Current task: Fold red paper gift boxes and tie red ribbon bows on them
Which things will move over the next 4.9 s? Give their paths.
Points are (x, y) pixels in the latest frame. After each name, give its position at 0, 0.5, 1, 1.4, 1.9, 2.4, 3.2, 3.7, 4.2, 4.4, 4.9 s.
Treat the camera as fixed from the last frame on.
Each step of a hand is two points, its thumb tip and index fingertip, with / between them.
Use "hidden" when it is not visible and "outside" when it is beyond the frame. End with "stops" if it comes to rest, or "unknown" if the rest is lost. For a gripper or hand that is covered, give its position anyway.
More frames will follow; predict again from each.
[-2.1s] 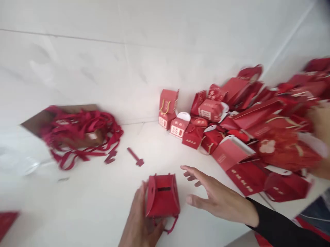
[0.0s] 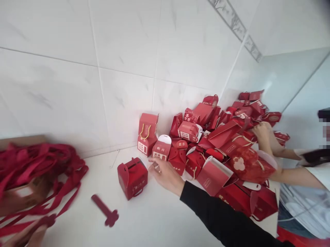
red floral gift pouch with gold characters: (192, 117) (193, 116) (194, 116) outside outside outside outside outside outside outside outside
dark red strap with flower end: hidden hidden (35, 242) hidden hidden hidden hidden hidden hidden hidden outside
right hand: (148, 163)/(150, 163) (194, 112)/(197, 108) (204, 113)/(205, 115) outside outside unknown

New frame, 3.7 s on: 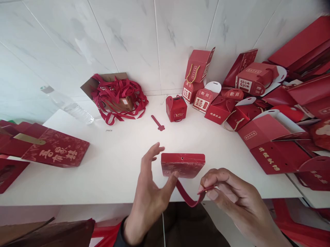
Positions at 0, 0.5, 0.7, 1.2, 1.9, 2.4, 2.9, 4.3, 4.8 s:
dark red strap with flower end: (192, 199) (191, 191) (188, 187) (185, 178) (186, 178) (185, 171) hidden (194, 171) (198, 168)
left hand: (173, 172)/(162, 149) (175, 170)/(180, 169) (175, 171)/(180, 170) (175, 171)/(180, 167) (176, 172)/(182, 167) (180, 179)/(186, 171) (182, 173)/(185, 164) (180, 172)/(180, 164) (185, 173)/(182, 164)
right hand: (208, 189)/(206, 192) (200, 187)/(198, 185) (197, 180)/(191, 177) (193, 172)/(184, 170) (191, 172)/(185, 169) (192, 169)/(187, 166) (193, 168)/(188, 163) (205, 172)/(200, 169) (206, 167)/(197, 165)

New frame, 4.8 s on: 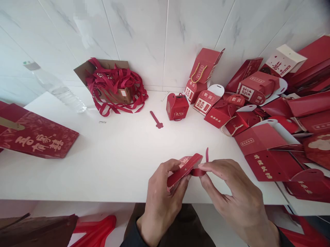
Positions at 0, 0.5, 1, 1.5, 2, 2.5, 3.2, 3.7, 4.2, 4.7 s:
red floral gift pouch with gold characters: (183, 170) (183, 171) (183, 178) (183, 177) (183, 177) (182, 179) (177, 178) (177, 179) stops
dark red strap with flower end: (199, 171) (201, 161) (196, 180) (197, 182) (197, 191) (194, 170) (195, 177) (196, 177) (197, 183) (195, 182)
left hand: (183, 175)/(181, 165) (181, 175)/(183, 175) (180, 189)/(190, 181) (181, 189)/(189, 183) (180, 192)/(185, 185) (182, 191)/(186, 188) (183, 191)/(186, 187) (184, 193)/(186, 187) (181, 190)/(182, 183) (181, 189)/(183, 184)
right hand: (207, 171)/(200, 168) (202, 168)/(202, 156) (197, 182)/(188, 177) (198, 179)/(189, 177) (207, 181)/(209, 183) (190, 159)/(189, 153) (185, 178)/(180, 179) (184, 176)/(181, 181) (192, 186)/(182, 189) (190, 193)/(179, 183)

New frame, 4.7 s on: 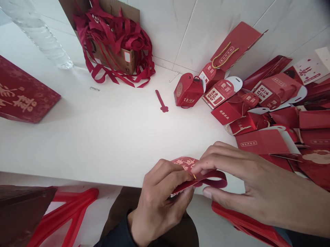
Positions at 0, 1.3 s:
right hand: (203, 190)/(192, 177) (197, 182)/(191, 178)

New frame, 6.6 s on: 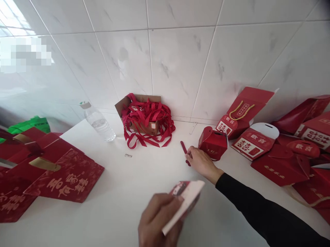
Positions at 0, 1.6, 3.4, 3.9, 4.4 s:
small red gift box with cord handles: (213, 143) (213, 143) (213, 143) (211, 143) (211, 182)
white and red gift box with cartoon couple: (183, 202) (175, 179) (199, 120) stops
left hand: (175, 199)/(181, 193) (167, 183)/(168, 173) (158, 164)/(158, 164) (158, 166)/(160, 165) (169, 183)/(171, 178)
right hand: (184, 156)/(186, 154) (163, 139)/(165, 144) (205, 112)/(207, 104) (211, 129)/(214, 133) (216, 179)/(218, 187)

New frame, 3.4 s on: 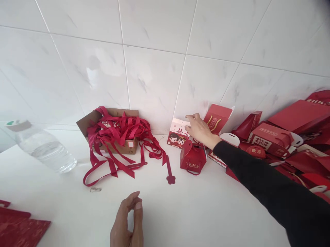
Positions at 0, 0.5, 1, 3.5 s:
small red gift box with cord handles: (193, 157) (193, 158) (200, 205) (183, 240)
left hand: (139, 198)/(138, 196) (139, 202)/(141, 197) (155, 224)/(156, 213) unknown
right hand: (184, 127)/(185, 119) (192, 144)/(195, 147) (207, 206)/(209, 214) unknown

